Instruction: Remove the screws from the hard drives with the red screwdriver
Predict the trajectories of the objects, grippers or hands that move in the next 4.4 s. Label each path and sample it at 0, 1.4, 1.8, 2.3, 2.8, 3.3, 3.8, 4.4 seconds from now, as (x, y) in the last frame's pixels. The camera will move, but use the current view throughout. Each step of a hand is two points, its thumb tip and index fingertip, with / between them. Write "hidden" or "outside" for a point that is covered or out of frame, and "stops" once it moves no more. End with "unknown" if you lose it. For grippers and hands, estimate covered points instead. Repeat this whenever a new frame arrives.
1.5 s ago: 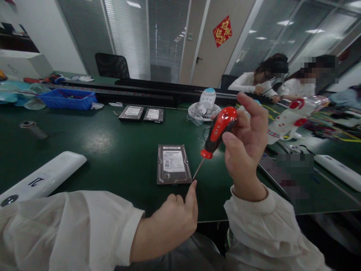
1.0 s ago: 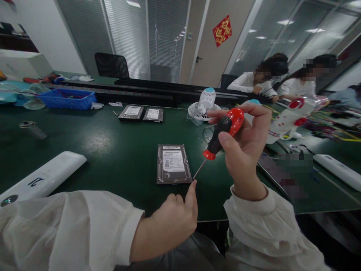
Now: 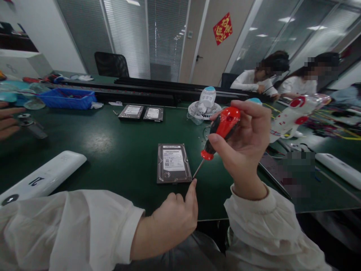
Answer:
red and black screwdriver: (217, 139) (223, 140) (225, 141) (220, 140) (217, 138) (220, 138) stops
right hand: (212, 143)/(234, 105) (222, 131)/(238, 96) (221, 133)/(240, 95) (228, 136)/(234, 105) (217, 138)/(234, 103) (220, 135)/(238, 103) (218, 137)/(235, 104) (234, 135)/(241, 97)

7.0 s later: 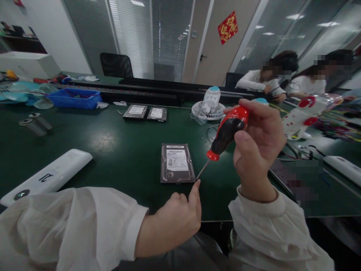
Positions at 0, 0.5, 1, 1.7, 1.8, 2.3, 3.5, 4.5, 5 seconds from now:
left hand: (194, 208)/(198, 191) (195, 208)/(198, 190) (195, 208)/(198, 191) (196, 208)/(198, 191) (196, 208)/(199, 191) (196, 208)/(199, 191) (204, 209)/(199, 192) stops
right hand: (233, 135)/(244, 104) (227, 136)/(243, 103) (228, 136)/(250, 104) (244, 131)/(251, 100) (232, 134)/(248, 106) (223, 136)/(242, 101) (223, 134)/(241, 101) (216, 137)/(242, 102) (217, 136)/(242, 100)

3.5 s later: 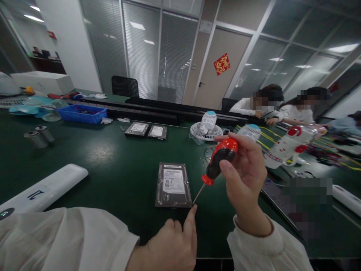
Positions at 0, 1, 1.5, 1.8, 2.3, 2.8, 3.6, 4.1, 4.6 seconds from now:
left hand: (199, 240)/(195, 219) (198, 239)/(195, 219) (197, 239)/(195, 219) (197, 241)/(195, 218) (191, 239)/(193, 219) (189, 239)/(194, 217) stops
right hand: (217, 162)/(231, 135) (210, 163)/(232, 136) (212, 162)/(231, 134) (225, 161)/(235, 132) (221, 160)/(231, 135) (215, 160)/(228, 135) (218, 160)/(228, 135) (222, 163)/(229, 135) (215, 165)/(229, 136)

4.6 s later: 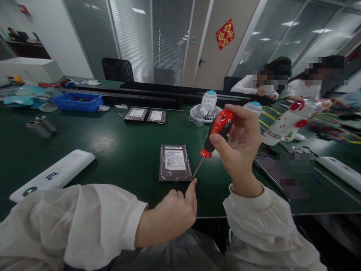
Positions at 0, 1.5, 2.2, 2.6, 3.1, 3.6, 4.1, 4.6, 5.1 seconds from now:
right hand: (212, 137)/(227, 107) (212, 134)/(231, 109) (226, 132)/(231, 108) (223, 131)/(232, 104) (227, 129)/(234, 103) (226, 130)/(236, 110) (219, 131)/(231, 105) (224, 130)/(231, 106) (229, 129)/(232, 106)

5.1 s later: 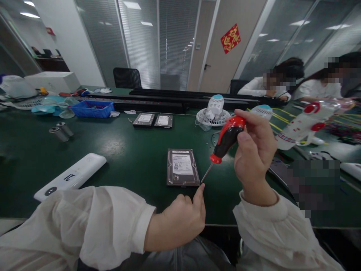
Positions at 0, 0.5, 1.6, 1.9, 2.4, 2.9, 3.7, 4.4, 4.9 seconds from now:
red and black screwdriver: (223, 145) (223, 145) (224, 144) (224, 144) (225, 145) (248, 135) (217, 183) stops
left hand: (199, 211)/(203, 194) (198, 211)/(203, 194) (197, 210)/(202, 194) (197, 211)/(202, 194) (197, 211)/(202, 194) (199, 212)/(202, 195) (198, 212)/(202, 196) (203, 214)/(204, 198) (205, 215)/(204, 197)
right hand: (237, 134)/(240, 113) (229, 137)/(241, 113) (226, 135)/(237, 113) (230, 138)/(238, 116) (231, 137)/(238, 118) (246, 131)/(285, 118) (214, 205)/(211, 193) (215, 143)/(216, 144) unknown

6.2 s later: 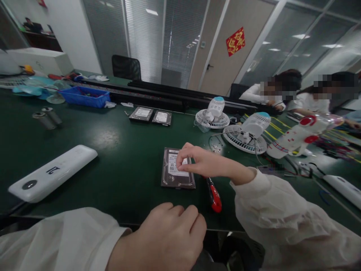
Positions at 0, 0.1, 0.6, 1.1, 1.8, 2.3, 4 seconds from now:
red and black screwdriver: (212, 189) (212, 189) (212, 189) (212, 189) (212, 189) (212, 189) (197, 142)
left hand: (198, 229)/(195, 228) (185, 213)/(182, 220) (159, 189)/(157, 190) (160, 187)/(161, 189) (161, 186)/(160, 188) (160, 186)/(160, 185) (162, 186)/(160, 183)
right hand: (178, 169)/(178, 171) (175, 172)/(176, 173) (162, 183)/(166, 187) (160, 183)/(164, 187) (159, 183)/(164, 185) (174, 166)/(174, 170) (201, 137)/(218, 102)

